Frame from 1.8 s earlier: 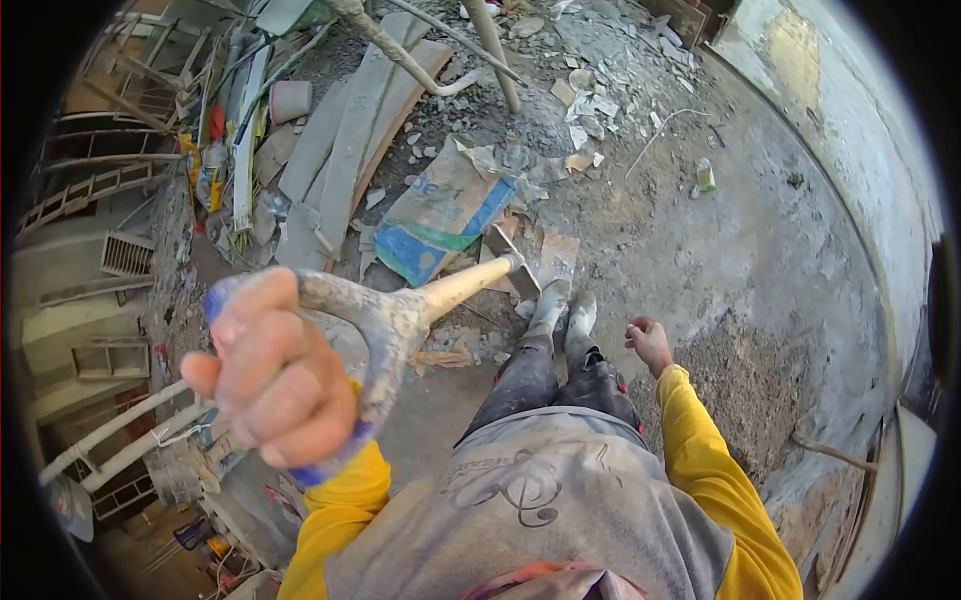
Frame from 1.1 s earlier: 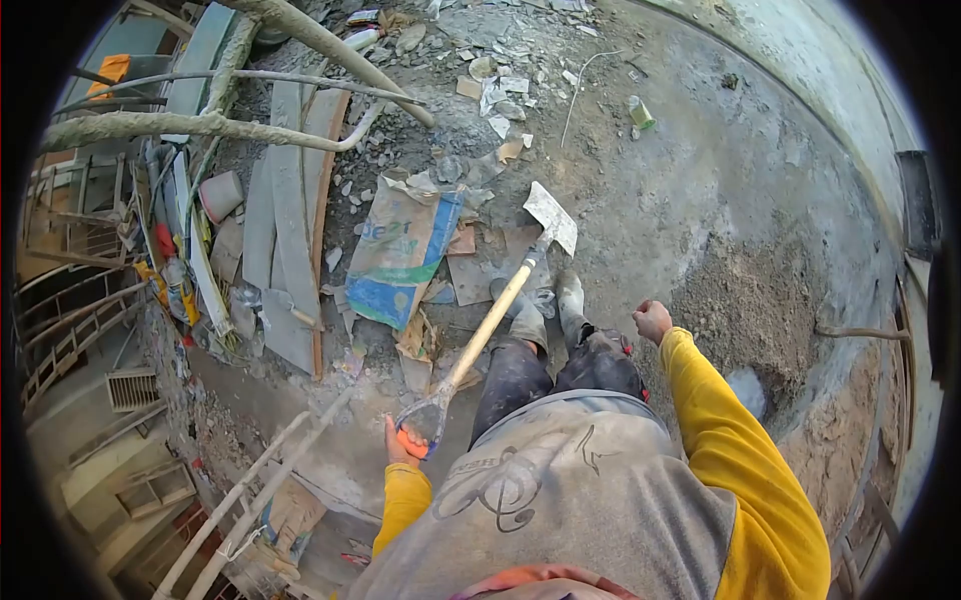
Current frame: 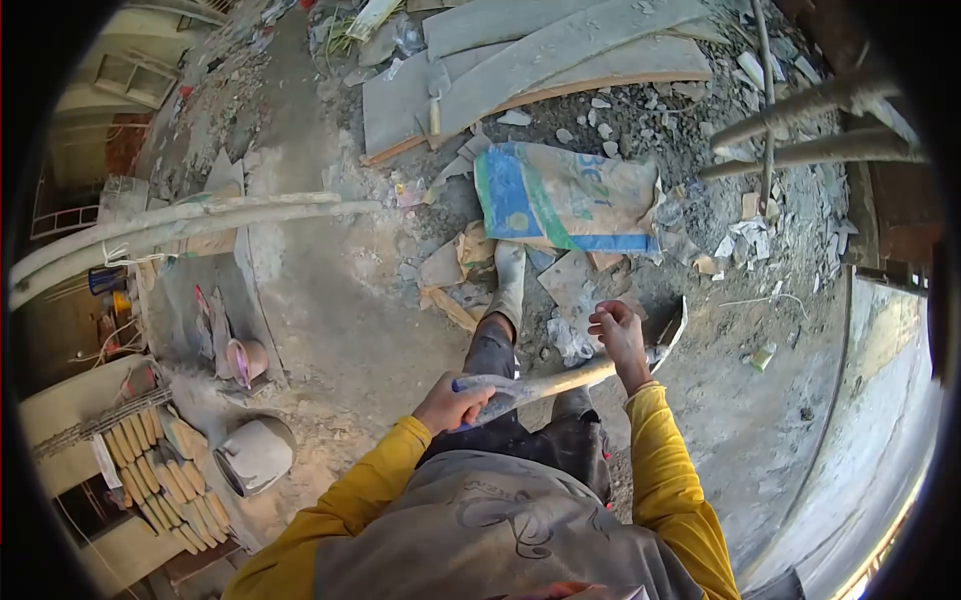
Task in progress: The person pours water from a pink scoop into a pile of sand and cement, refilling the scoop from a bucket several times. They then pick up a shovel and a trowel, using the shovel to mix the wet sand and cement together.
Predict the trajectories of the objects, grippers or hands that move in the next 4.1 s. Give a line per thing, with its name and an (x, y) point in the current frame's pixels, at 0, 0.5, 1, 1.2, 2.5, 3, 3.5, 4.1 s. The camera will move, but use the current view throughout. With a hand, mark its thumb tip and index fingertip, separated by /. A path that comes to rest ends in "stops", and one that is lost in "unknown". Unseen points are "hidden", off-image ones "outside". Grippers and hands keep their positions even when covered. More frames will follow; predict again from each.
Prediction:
wooden-handled square shovel: (578, 376) (514, 295) (524, 283) (539, 300) (562, 338) (562, 341) (568, 345) (571, 346)
metal trowel with wooden handle: (437, 90) (437, 90) (435, 98) (478, 128) (720, 366) (690, 347) (738, 379) (708, 354)
left hand: (489, 388)/(483, 404) (462, 346)/(463, 355) (465, 336)/(466, 344) (460, 351)/(462, 357) (392, 325)/(407, 346) (397, 335)/(413, 357) (409, 347)/(421, 370) (419, 352)/(429, 374)
right hand: (600, 311)/(596, 310) (451, 154)/(457, 155) (431, 117)/(442, 120) (481, 164)/(491, 160) (685, 372)/(689, 375) (673, 370)/(678, 368) (699, 373)/(704, 376) (682, 372)/(687, 371)

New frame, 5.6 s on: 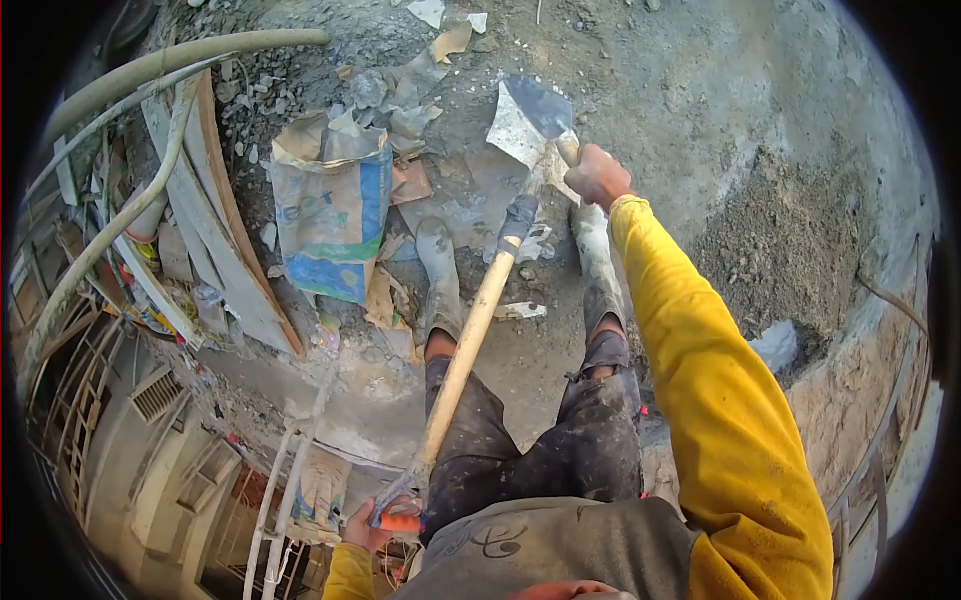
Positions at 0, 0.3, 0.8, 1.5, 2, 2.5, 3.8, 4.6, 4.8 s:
wooden-handled square shovel: (493, 283) (497, 280) (487, 285) (452, 307) (457, 306) stops
metal trowel with wooden handle: (550, 122) (579, 113) (666, 172) (616, 131) (626, 120) (541, 184) (607, 116) (545, 189) (612, 153)
left hand: (368, 496)/(398, 493) (400, 482)/(418, 483) (480, 353)/(464, 340) (452, 397)/(439, 390) (451, 394)/(434, 384) stops
right hand: (572, 174)/(580, 168) (599, 183)/(605, 177) (648, 230)/(659, 227) (588, 214)/(607, 197) (580, 199)/(594, 189) (575, 197)/(586, 192) (571, 172)/(583, 166) (558, 243)/(563, 244) (567, 221)/(568, 219)

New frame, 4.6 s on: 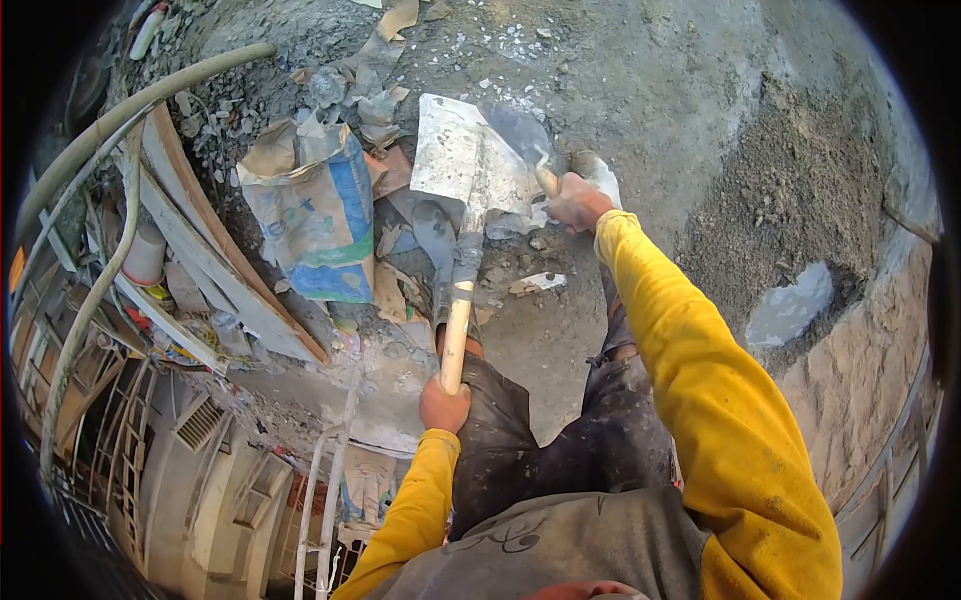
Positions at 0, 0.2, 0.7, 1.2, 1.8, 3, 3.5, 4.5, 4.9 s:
wooden-handled square shovel: (463, 291) (463, 294) (465, 294) (465, 293) (464, 292) (465, 293) (465, 293) (436, 291) (429, 298)
metal trowel with wooden handle: (530, 150) (598, 95) (564, 68) (520, 120) (567, 135) (578, 93) (554, 117) (604, 105) (710, 55)
right hand: (555, 208)/(563, 207) (560, 181)/(563, 178) (540, 133)/(549, 133) (535, 176)/(543, 180) (576, 190)/(590, 183) (570, 157)/(580, 162) (570, 180)/(576, 177) (618, 189)/(631, 171) (638, 126)/(653, 116)

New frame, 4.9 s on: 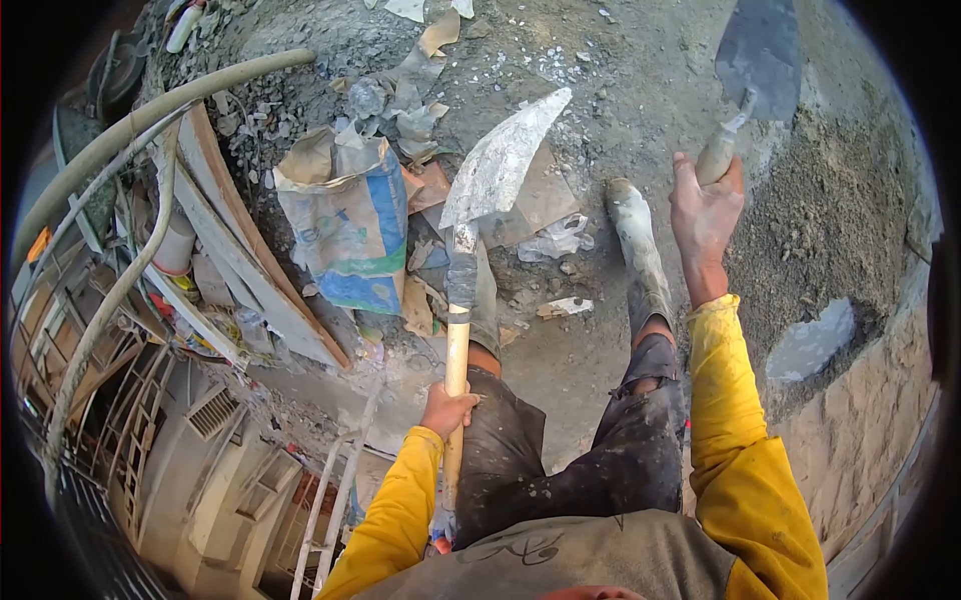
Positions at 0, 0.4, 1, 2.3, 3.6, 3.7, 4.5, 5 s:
metal trowel with wooden handle: (748, 93) (703, 52) (620, 79) (633, 117) (604, 94) (654, 69) (606, 88) (575, 129)
right hand: (675, 164)/(690, 153) (656, 138)/(674, 122) (635, 185)/(651, 169) (650, 204)/(658, 190) (621, 176)/(631, 164) (634, 153)/(641, 149) (618, 167)/(630, 158) (607, 183)/(619, 168)

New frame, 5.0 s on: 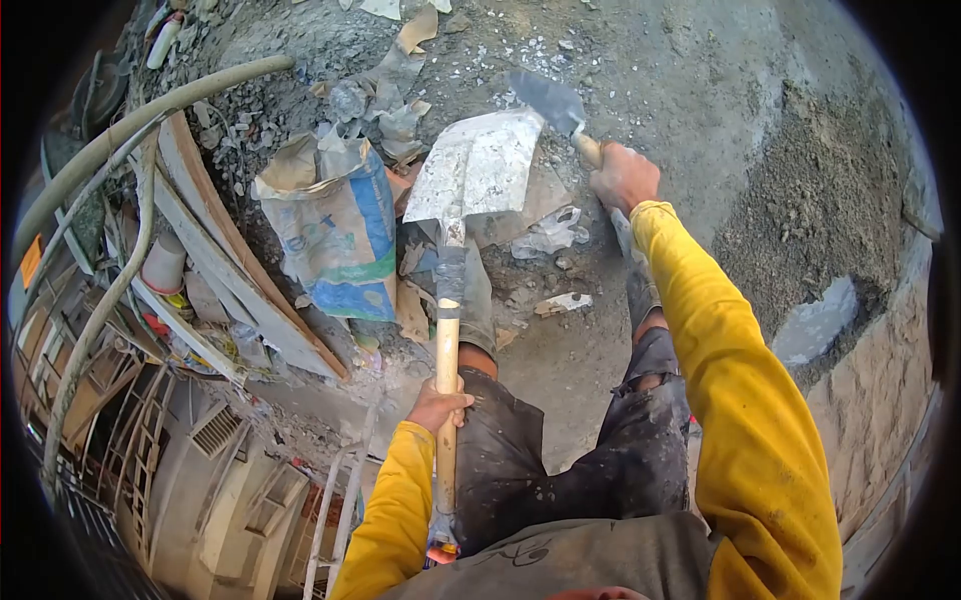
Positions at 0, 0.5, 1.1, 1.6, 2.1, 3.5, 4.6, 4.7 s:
wooden-handled square shovel: (449, 312) (486, 318) (510, 335) (512, 339) (527, 343) stops
metal trowel with wooden handle: (562, 115) (588, 113) (655, 53) (659, 76) (569, 108) (637, 64) (598, 105) (617, 88)
left hand: (473, 398)/(461, 389) (486, 405)/(467, 396) (495, 421)/(475, 396) (497, 421)/(478, 400) (498, 423)/(482, 399) (500, 422)/(485, 397) stops
right hand: (599, 169)/(610, 153) (619, 187)/(627, 172) (647, 134)/(668, 129) (616, 125)/(624, 132) (615, 165)/(619, 154) (636, 150)/(648, 138) (618, 165)/(627, 156) (619, 166)/(625, 155)

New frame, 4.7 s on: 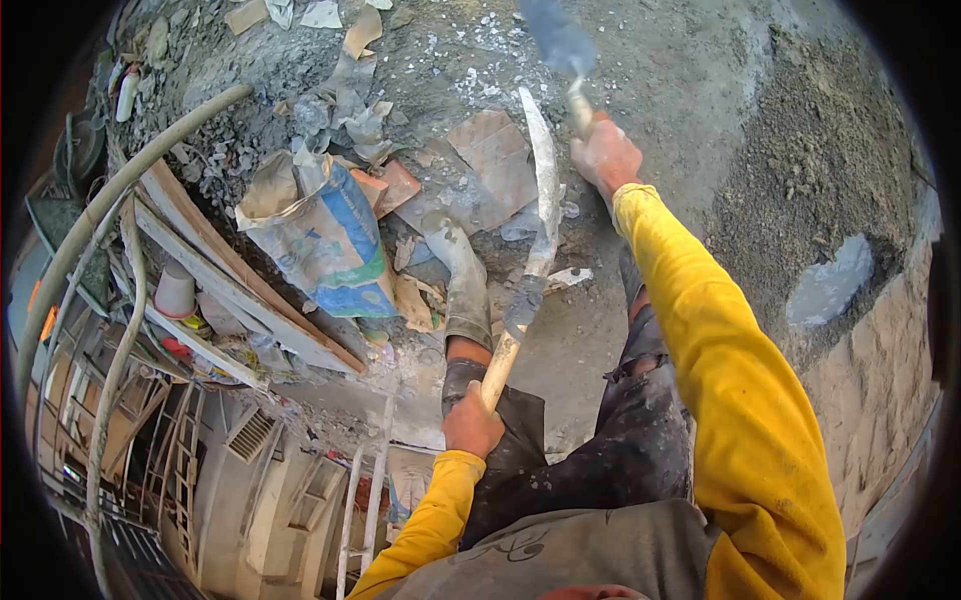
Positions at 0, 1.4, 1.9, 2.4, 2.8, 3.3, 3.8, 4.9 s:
wooden-handled square shovel: (514, 330) (495, 317) (489, 320) (493, 323) (499, 325) (503, 324) (504, 326) (497, 320)
metal trowel with wooden handle: (571, 57) (569, 134) (559, 93) (578, 63) (524, 126) (554, 35) (528, 83) (662, 125)
right hand: (584, 141)/(591, 128) (609, 192)/(612, 178) (590, 179)/(598, 164) (586, 161)/(598, 145) (584, 172)/(589, 157) (581, 120)/(583, 105) (576, 138)/(581, 126) (650, 204)/(660, 205)

